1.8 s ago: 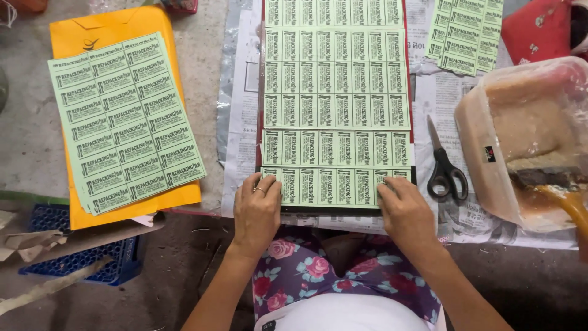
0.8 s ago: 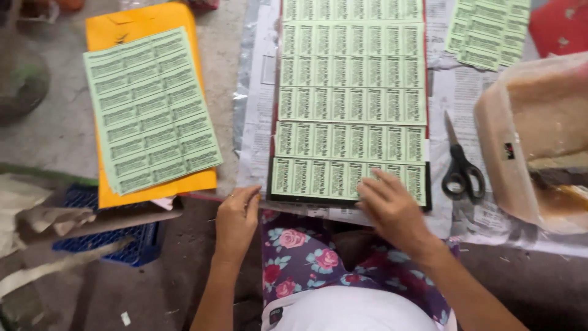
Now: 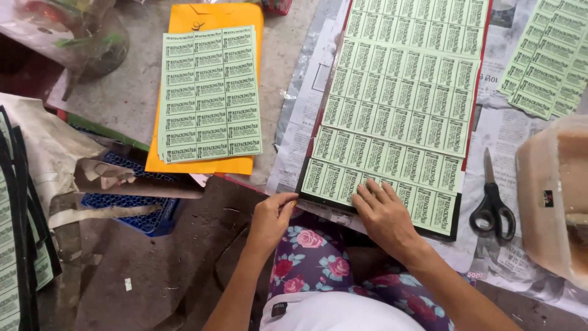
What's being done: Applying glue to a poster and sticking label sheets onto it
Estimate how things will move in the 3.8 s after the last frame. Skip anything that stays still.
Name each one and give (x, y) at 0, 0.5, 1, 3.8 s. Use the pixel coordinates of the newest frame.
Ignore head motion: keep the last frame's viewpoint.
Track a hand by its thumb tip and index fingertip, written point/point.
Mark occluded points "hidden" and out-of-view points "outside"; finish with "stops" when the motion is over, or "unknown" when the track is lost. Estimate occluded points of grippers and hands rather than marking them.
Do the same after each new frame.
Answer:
wide glue brush with yellow handle: (579, 232) (579, 232) (579, 232) outside
left hand: (293, 203)/(298, 195) (294, 203)/(300, 194) (292, 184)/(296, 176) unknown
right hand: (357, 208)/(354, 197) (355, 210)/(353, 199) (370, 189)/(362, 169) outside

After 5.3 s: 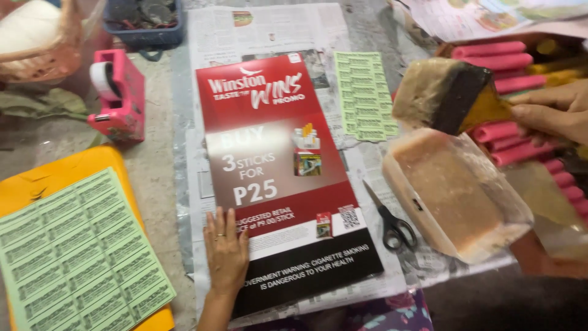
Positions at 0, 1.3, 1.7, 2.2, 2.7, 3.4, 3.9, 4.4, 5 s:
wide glue brush with yellow handle: (467, 99) (222, 96) (213, 86) (256, 158) stops
left hand: (245, 231)/(230, 208) (235, 232)/(219, 207) (234, 232)/(220, 208) (240, 249)/(243, 225) (257, 243)/(213, 232) (255, 222)/(214, 214) (263, 214)/(224, 196) (273, 233)/(234, 204) (247, 188)/(209, 178)
right hand: (510, 112)/(500, 103) (237, 106)/(246, 110) (225, 99)/(233, 108) (286, 172)/(276, 158) (288, 175)/(283, 172) (287, 175)/(282, 165) (284, 174)/(282, 166) (285, 172)/(279, 162) (283, 177)/(283, 169)

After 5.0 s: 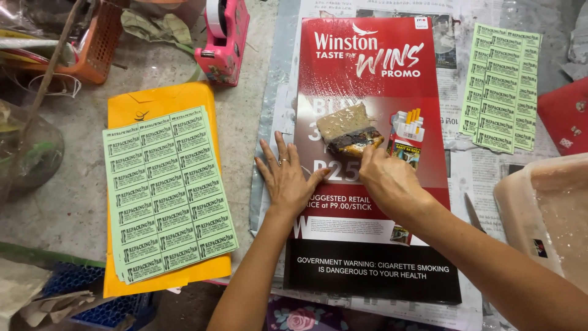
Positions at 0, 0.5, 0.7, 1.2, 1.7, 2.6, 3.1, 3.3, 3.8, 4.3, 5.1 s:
wide glue brush with yellow handle: (355, 140) (354, 141) (353, 143) (365, 197) (324, 110) (385, 155) (391, 40) (363, 50) (421, 111) (403, 151) (329, 140)
left hand: (331, 169)/(291, 145) (349, 204)/(322, 169) (366, 235)/(328, 214) (342, 295)/(319, 246) (338, 301)/(319, 250) (342, 298)/(318, 253) unknown
right hand: (376, 169)/(378, 160) (377, 170)/(379, 166) (378, 168)/(379, 164) (413, 220)/(391, 197) (342, 131)/(344, 119) (422, 184)/(408, 169) (394, 56)/(397, 65) (377, 64)/(382, 61) (439, 110)/(435, 131) (430, 175)/(425, 158) (350, 151)/(359, 163)

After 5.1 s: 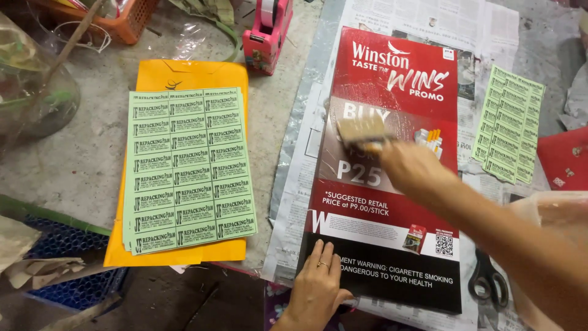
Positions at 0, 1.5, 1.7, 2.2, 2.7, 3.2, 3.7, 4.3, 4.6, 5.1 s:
wide glue brush with yellow handle: (367, 140) (414, 198) (415, 199) (417, 201) (423, 201) (393, 250) (380, 194) (362, 171) (357, 268) (462, 281)
left hand: (351, 298)/(338, 255) (388, 129)/(376, 90) (378, 187)/(377, 152) (376, 238)/(361, 188) (385, 315)/(362, 263) (322, 289)/(314, 262) (315, 284)/(306, 265) (314, 286)/(305, 269) (316, 284)/(302, 273) (312, 285)/(310, 270)
right hand: (388, 153)/(392, 166) (448, 242)/(433, 211) (447, 240)/(434, 214) (454, 245)/(436, 215) (445, 240)/(430, 212) (444, 287)/(417, 261) (406, 226)/(395, 207) (385, 194)/(380, 185) (398, 291)/(373, 273) outside/(491, 292)

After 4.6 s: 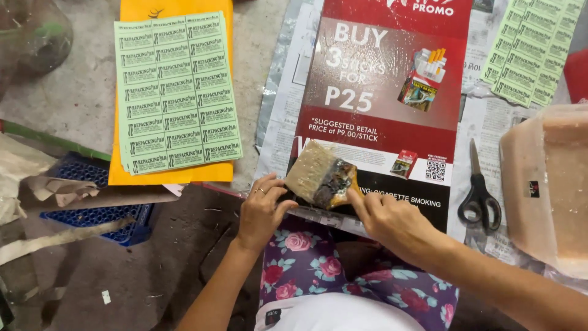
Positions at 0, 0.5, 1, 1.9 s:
wide glue brush with yellow handle: (335, 184) (447, 199) (408, 164) (430, 60)
right hand: (375, 205)/(351, 188) (514, 246)/(474, 208) (445, 199)/(429, 163) (437, 86)/(437, 101)

